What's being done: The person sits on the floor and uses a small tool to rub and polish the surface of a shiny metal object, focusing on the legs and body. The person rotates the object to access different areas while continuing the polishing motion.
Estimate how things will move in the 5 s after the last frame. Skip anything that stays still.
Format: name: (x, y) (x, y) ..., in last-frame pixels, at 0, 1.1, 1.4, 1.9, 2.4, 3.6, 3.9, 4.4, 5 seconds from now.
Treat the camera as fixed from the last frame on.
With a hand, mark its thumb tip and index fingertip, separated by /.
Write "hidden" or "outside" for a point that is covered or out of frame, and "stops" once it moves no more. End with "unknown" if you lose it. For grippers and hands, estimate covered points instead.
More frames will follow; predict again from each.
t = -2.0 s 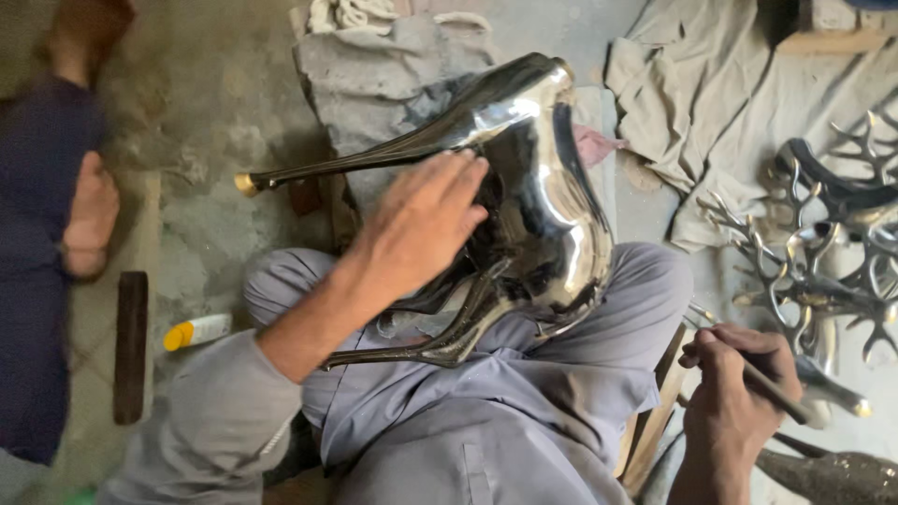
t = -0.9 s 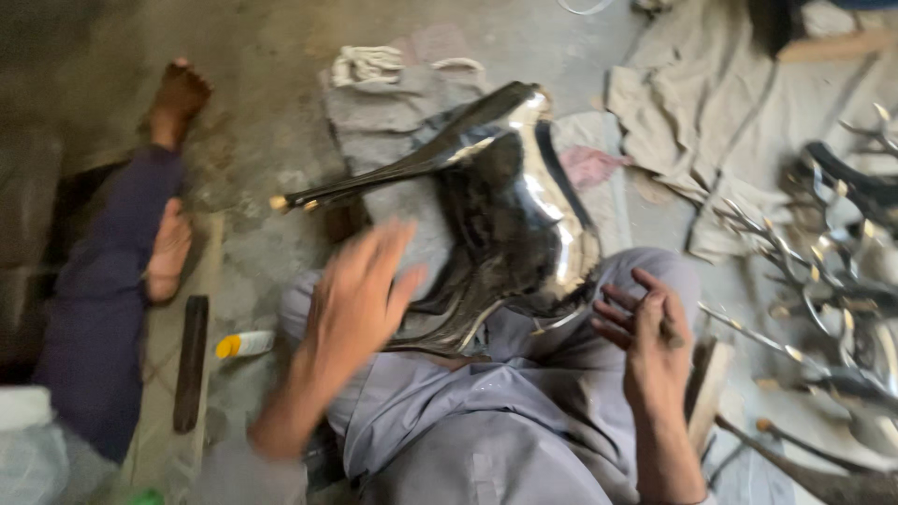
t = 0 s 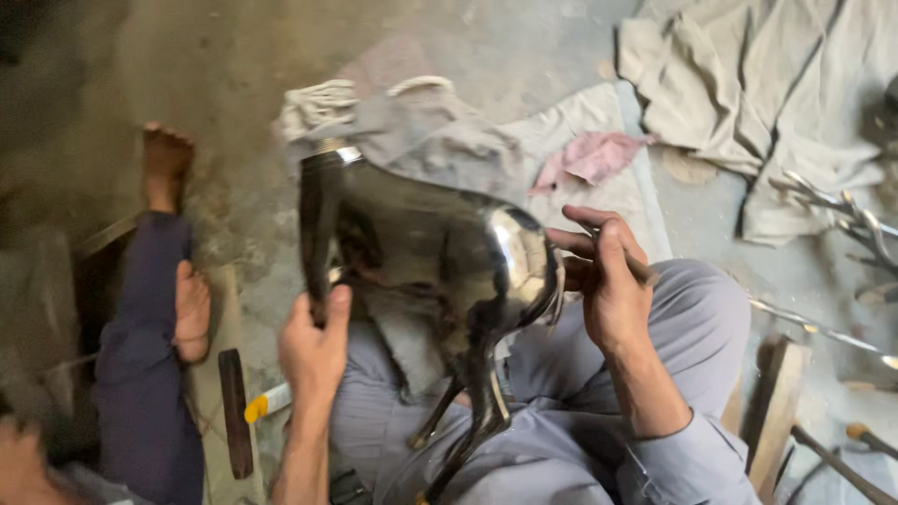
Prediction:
shiny metal deer body: (421, 241) (412, 259) (409, 258) (409, 257) (421, 240) (433, 234) (434, 233) (436, 228) (444, 225)
wooden-handled metal scraping tool: (620, 252) (619, 250) (618, 252) (624, 276) (623, 318) (608, 335) (599, 345) (576, 356) (594, 342)
left hand: (343, 294)/(327, 307) (334, 308)/(304, 320) (333, 309)/(302, 328) (337, 304)/(309, 318) (347, 297)/(320, 305) (353, 297)/(326, 299) stops
right hand: (615, 222)/(569, 215) (578, 240)/(590, 237) (579, 248)/(596, 243) (583, 272)/(600, 269) (585, 296)/(598, 294) (569, 297)/(585, 310) (565, 312)/(583, 317) (553, 320)/(570, 330) (552, 304)/(574, 309)

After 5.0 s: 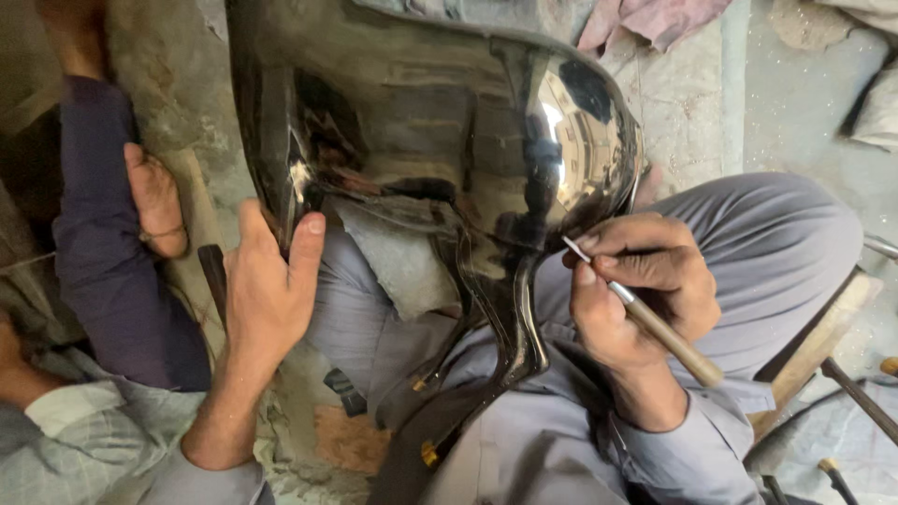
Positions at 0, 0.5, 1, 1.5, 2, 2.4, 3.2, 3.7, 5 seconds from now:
shiny metal deer body: (438, 115) (439, 117) (440, 112) (442, 115) (440, 113) (440, 116) (428, 133) (408, 157) (411, 153)
wooden-handled metal scraping tool: (641, 311) (639, 316) (612, 321) (609, 331) (613, 317) (605, 325) (760, 146) (720, 104) (730, 205)
left hand: (318, 219)/(279, 219) (318, 219)/(280, 222) (318, 219)/(282, 222) (319, 218)/(284, 217) (319, 219)/(283, 223) (318, 218)/(282, 219) (316, 218)/(280, 217) (308, 231)/(270, 231) (310, 227)/(274, 247)
right hand: (587, 251)/(619, 261) (580, 256)/(608, 270) (574, 266)/(598, 277) (559, 268)/(580, 286) (577, 261)/(605, 271) (561, 263)/(585, 278) (686, 134)/(705, 123) (648, 100)/(665, 86) (663, 189)/(684, 186)

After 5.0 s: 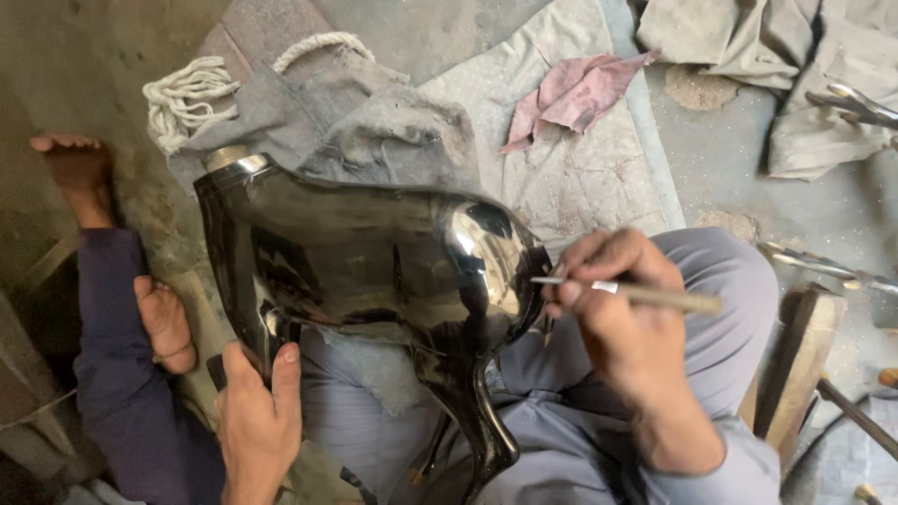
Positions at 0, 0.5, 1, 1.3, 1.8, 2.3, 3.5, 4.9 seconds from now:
shiny metal deer body: (376, 260) (373, 255) (377, 255) (377, 254) (379, 253) (379, 250) (384, 248) (359, 234)
wooden-handled metal scraping tool: (629, 292) (616, 297) (625, 313) (623, 338) (604, 358) (596, 380) (570, 394) (668, 291)
left hand: (290, 346)/(263, 367) (291, 345)/(259, 353) (291, 344)/(261, 360) (293, 343)/(261, 357) (292, 345)/(256, 353) (293, 344)/(259, 349) (293, 346)/(259, 348) (256, 255)/(205, 254)
right hand: (572, 284)/(589, 279) (561, 273)/(581, 272) (567, 289)/(588, 295) (571, 308)/(587, 322) (562, 315)/(583, 326) (544, 329)/(574, 341) (523, 348)/(544, 355) (613, 281)/(625, 279)

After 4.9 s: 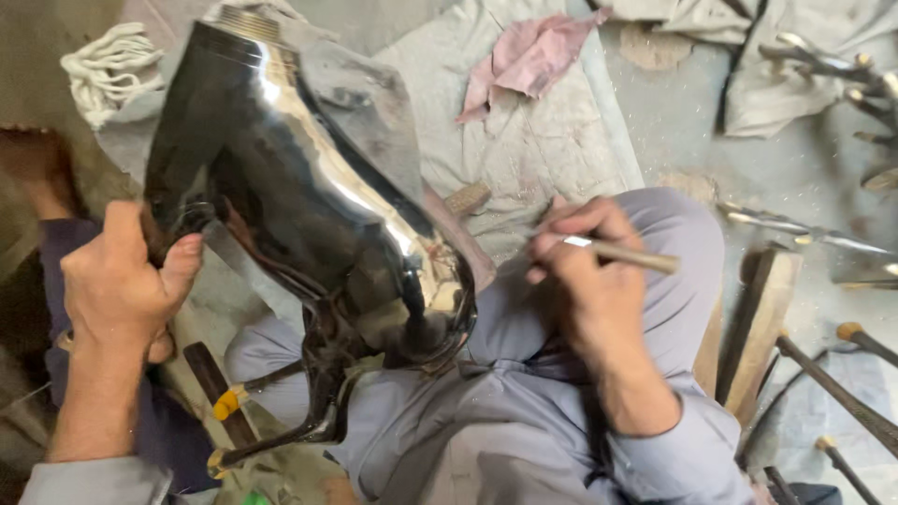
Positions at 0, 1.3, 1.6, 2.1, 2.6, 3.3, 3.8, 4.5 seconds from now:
shiny metal deer body: (312, 210) (310, 236) (230, 294) (290, 269) (264, 470) outside outside (233, 461)
wooden-handled metal scraping tool: (606, 250) (648, 309) (740, 377) (673, 429) (493, 418) outside outside outside
left hand: (200, 235)/(147, 236) (200, 259)/(135, 226) (363, 442)/(234, 403) (332, 392)/(287, 351) outside (36, 501)/outside outside outside
right hand: (553, 242)/(565, 240) (582, 284)/(595, 282) (674, 323)/(694, 319) (641, 391)/(624, 349) (452, 372)/(416, 335) outside/(224, 446) outside outside

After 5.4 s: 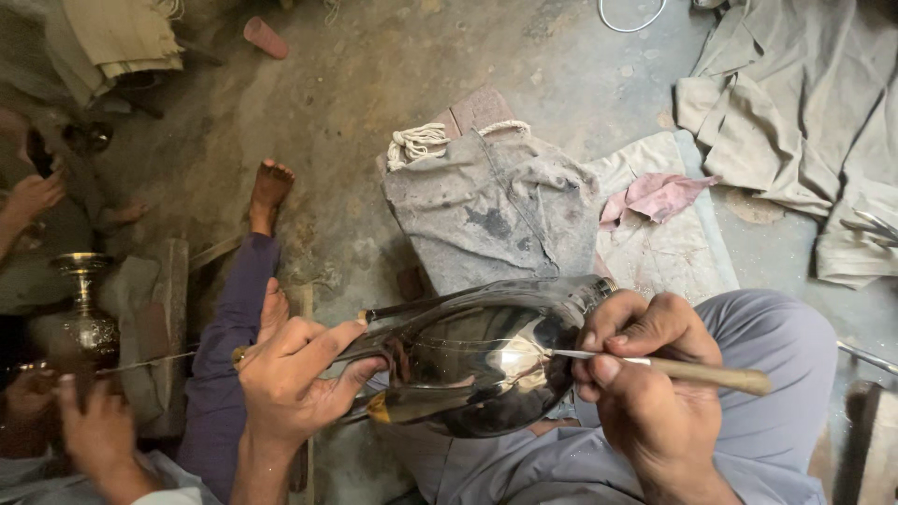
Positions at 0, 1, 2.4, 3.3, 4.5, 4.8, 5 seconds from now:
shiny metal deer body: (484, 348) (486, 341) (512, 379) (453, 291) (425, 313) (430, 306) (439, 310)
wooden-handled metal scraping tool: (659, 366) (622, 310) (657, 432) (566, 350) (419, 251) (378, 224) (394, 218)
left hand: (381, 364)/(358, 324) (398, 436)/(393, 377) (439, 463)/(417, 440) (372, 376)/(354, 340) (579, 379)/(546, 330) (269, 148)/(247, 143) (462, 302)/(446, 276)
right hand: (601, 360)/(626, 349) (565, 302)/(583, 291) (590, 412)/(607, 417) (569, 332)/(572, 331) (391, 150)/(399, 144) (331, 220)/(360, 208) (360, 210)/(372, 197)

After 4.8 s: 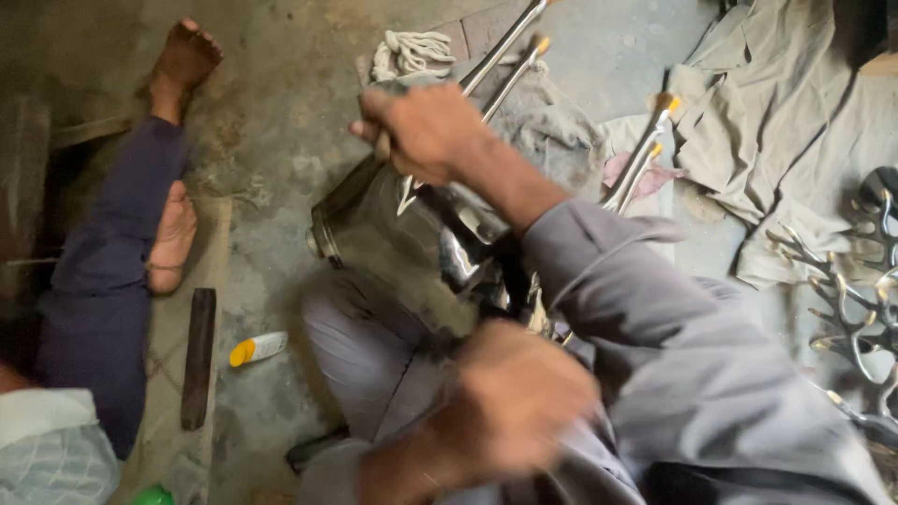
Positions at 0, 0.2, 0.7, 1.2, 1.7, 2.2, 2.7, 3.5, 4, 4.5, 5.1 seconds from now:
shiny metal deer body: (428, 250) (445, 256) (444, 256) (444, 251) (441, 252) (442, 254) (446, 247) (453, 246) (450, 248) (451, 244) (467, 251)
wooden-handled metal scraping tool: (382, 137) (400, 136) (735, 168) (745, 148) (742, 155) (736, 171) (729, 177) (693, 225) (680, 254) (683, 261) (691, 170)
left hand: outside (477, 251)/(464, 219) (521, 222)/(519, 197) (529, 229)/(518, 201) (529, 227)/(518, 199) (531, 229)/(518, 201) (532, 230)/(518, 203) (531, 232)/(518, 206) (531, 235)/(516, 209) (535, 274)/(534, 203) (547, 211)/(537, 173)
right hand: (323, 118)/(359, 111) (360, 114)/(374, 101) (704, 151)/(717, 147) (706, 128)/(714, 126) (712, 135)/(706, 140) (697, 146)/(705, 144) (696, 154)/(698, 155) (660, 204)/(666, 203) (644, 232)/(650, 234) (649, 240)/(658, 242) (652, 156)/(655, 155)

